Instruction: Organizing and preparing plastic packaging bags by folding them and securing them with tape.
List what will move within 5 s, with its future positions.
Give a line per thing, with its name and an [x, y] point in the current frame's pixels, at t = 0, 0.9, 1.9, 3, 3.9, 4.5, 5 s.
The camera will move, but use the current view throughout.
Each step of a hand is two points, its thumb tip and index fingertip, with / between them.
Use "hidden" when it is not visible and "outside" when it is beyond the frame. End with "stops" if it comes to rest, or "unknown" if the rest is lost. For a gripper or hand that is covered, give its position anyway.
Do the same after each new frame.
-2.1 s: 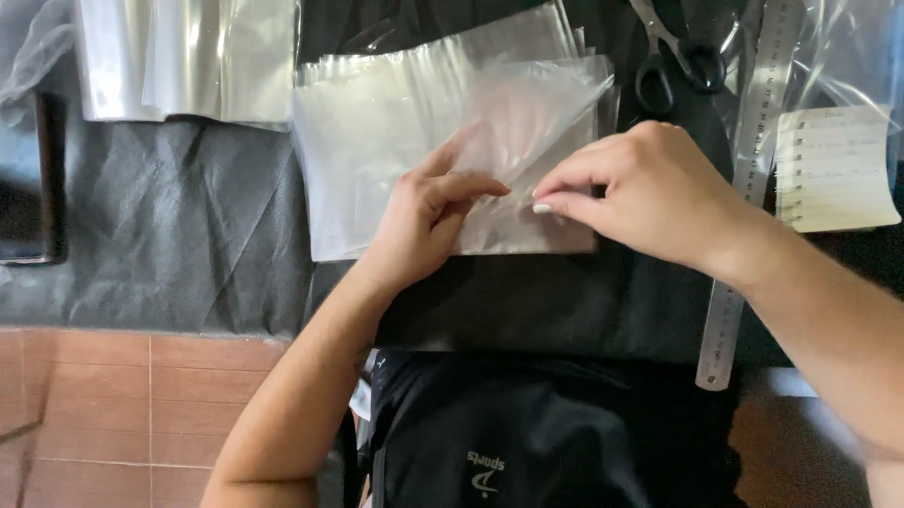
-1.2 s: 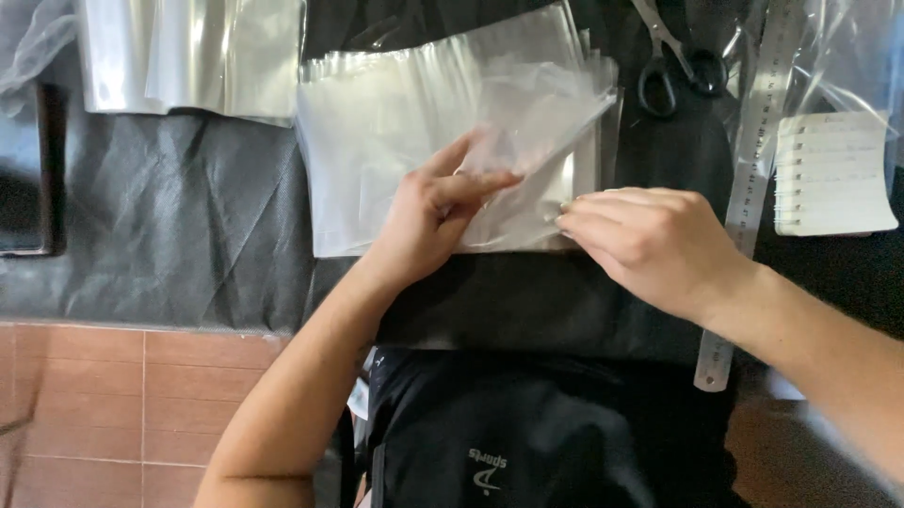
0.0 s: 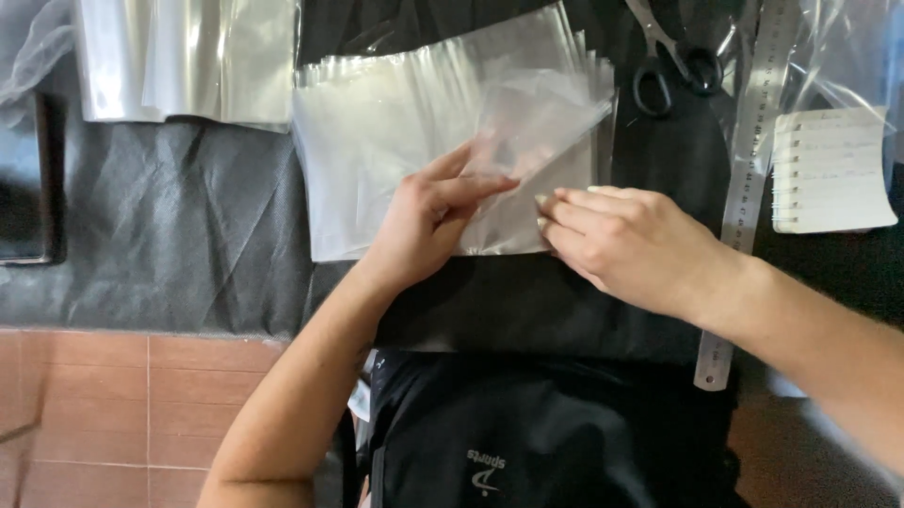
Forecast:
left hand: [473, 202]/[512, 184] [494, 221]/[493, 221] [488, 204]/[502, 199] [489, 190]/[476, 200] [483, 204]/[480, 187] [486, 197]/[506, 192] [497, 207]/[497, 201]
right hand: [559, 242]/[539, 223] [543, 218]/[548, 139] [530, 167]/[526, 163] [532, 219]/[534, 199] [508, 160]/[503, 146] [562, 230]/[558, 226] [526, 191]/[535, 188]

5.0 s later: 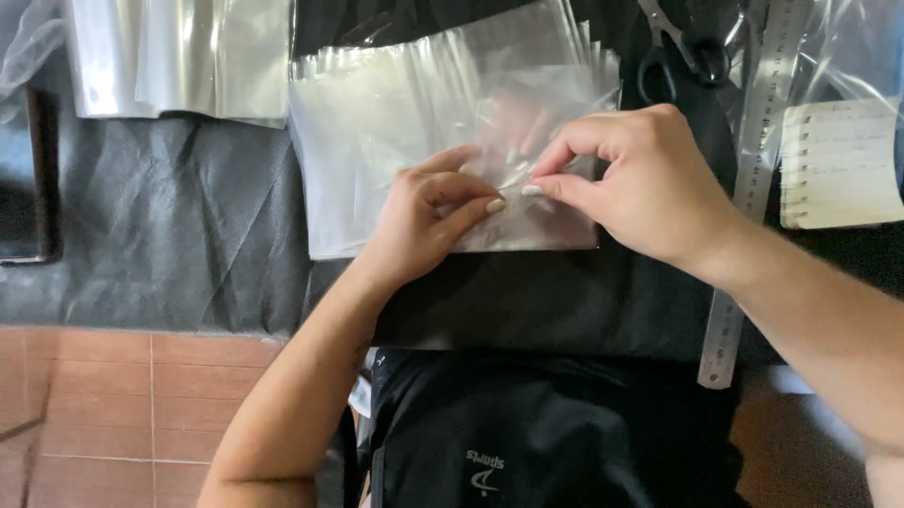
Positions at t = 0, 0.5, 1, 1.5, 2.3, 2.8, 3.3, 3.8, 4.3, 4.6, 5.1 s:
left hand: [496, 205]/[496, 198] [488, 185]/[489, 183] [488, 189]/[503, 188] [496, 203]/[486, 203] [500, 211]/[500, 204] [487, 198]/[491, 130] [508, 221]/[507, 199] [501, 211]/[489, 211] [471, 198]/[505, 138] [493, 195]/[505, 182] [513, 228]/[506, 204]
right hand: [525, 188]/[534, 185] [549, 268]/[534, 215] [542, 219]/[550, 215] [561, 261]/[549, 208] [539, 171]/[550, 160] [574, 236]/[559, 232] [557, 192]/[545, 193] [548, 248]/[547, 214] [562, 231]/[555, 228] [550, 214]/[540, 197] [548, 223]/[553, 229]

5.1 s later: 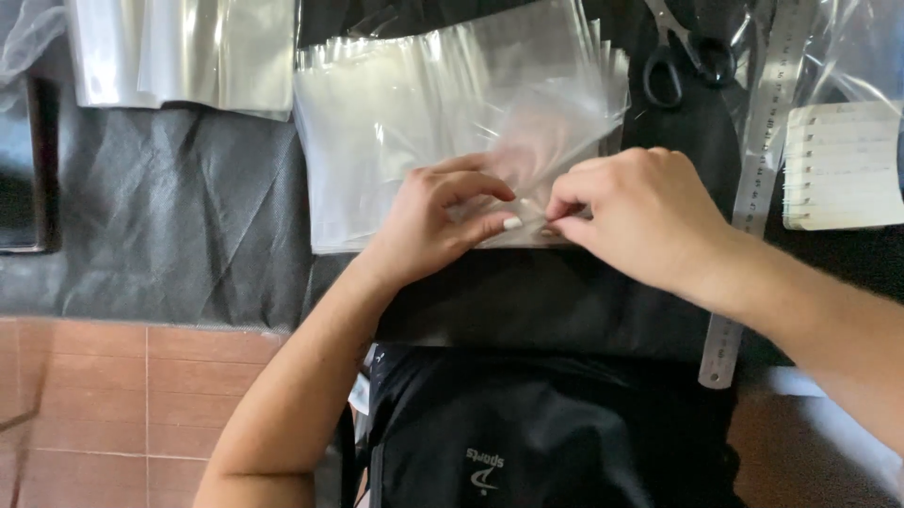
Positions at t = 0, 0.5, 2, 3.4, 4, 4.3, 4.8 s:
left hand: [517, 224]/[510, 200] [500, 211]/[507, 208] [510, 215]/[494, 209] [480, 200]/[518, 185] [505, 199]/[518, 196] [512, 205]/[519, 200] [502, 210]/[499, 209]
right hand: [551, 220]/[556, 226] [546, 228]/[553, 192] [574, 213]/[586, 148] [568, 239]/[551, 221] [567, 214]/[567, 203] [545, 183]/[570, 184] [561, 225]/[561, 196]

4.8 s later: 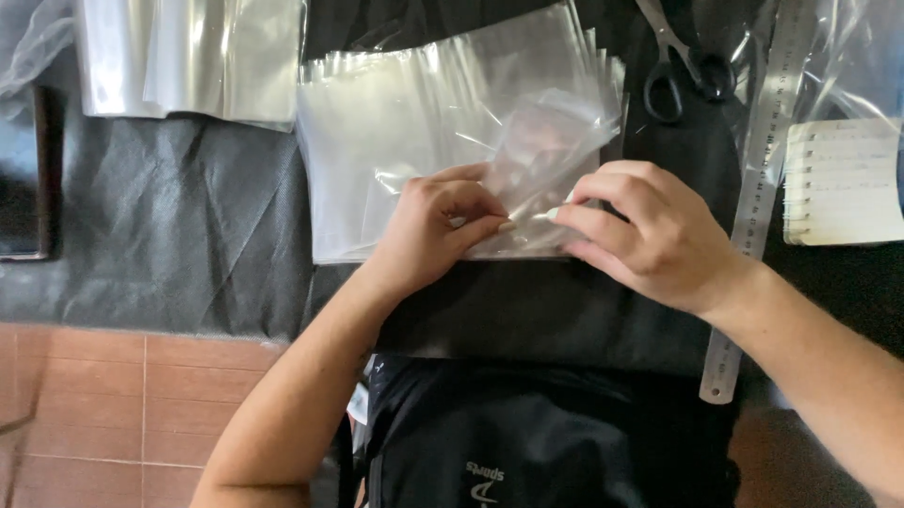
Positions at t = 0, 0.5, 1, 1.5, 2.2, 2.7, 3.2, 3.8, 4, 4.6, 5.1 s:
left hand: [503, 222]/[500, 221] [512, 222]/[484, 224] [509, 220]/[497, 220] [486, 202]/[522, 180] [517, 248]/[512, 222] [511, 229]/[501, 226] [510, 209]/[487, 219] [513, 221]/[514, 210] [509, 215]/[501, 220] [485, 214]/[521, 203] [508, 224]/[509, 220]
right hand: [561, 238]/[562, 209] [553, 243]/[557, 154] [554, 214]/[548, 204] [560, 249]/[573, 196] [554, 220]/[560, 214] [556, 215]/[567, 162] [548, 225]/[533, 203] [526, 180]/[544, 180] [515, 212]/[574, 190] [555, 234]/[556, 227] [547, 198]/[557, 197]

